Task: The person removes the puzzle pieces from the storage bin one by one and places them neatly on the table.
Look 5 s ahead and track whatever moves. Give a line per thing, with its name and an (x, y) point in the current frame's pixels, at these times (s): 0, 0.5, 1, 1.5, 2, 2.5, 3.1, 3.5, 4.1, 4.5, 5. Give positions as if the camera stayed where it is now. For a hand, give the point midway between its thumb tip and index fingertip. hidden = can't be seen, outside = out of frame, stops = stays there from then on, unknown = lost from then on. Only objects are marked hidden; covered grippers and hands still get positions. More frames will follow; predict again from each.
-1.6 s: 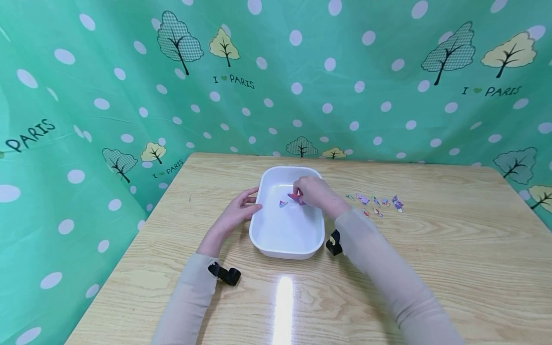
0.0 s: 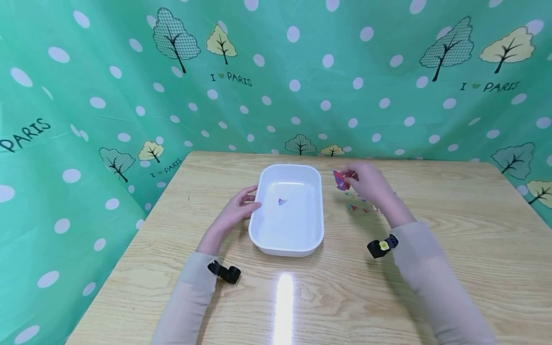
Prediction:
large pink and purple puzzle piece: (341, 180) (367, 189) (386, 204) (392, 214) stops
right hand: (341, 177) (369, 186) (389, 201) (394, 209) (394, 212) (393, 211) (367, 197) (337, 188) (298, 190) (282, 200) (277, 205)

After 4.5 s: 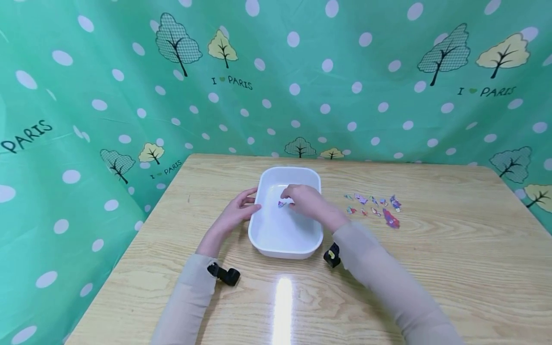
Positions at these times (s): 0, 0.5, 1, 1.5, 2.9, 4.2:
small purple triangular puzzle piece: (281, 204) (281, 204) (282, 206) (285, 207) (303, 189) (375, 199)
right hand: (282, 202) (277, 207) (275, 208) (282, 211) (295, 193) (377, 196)

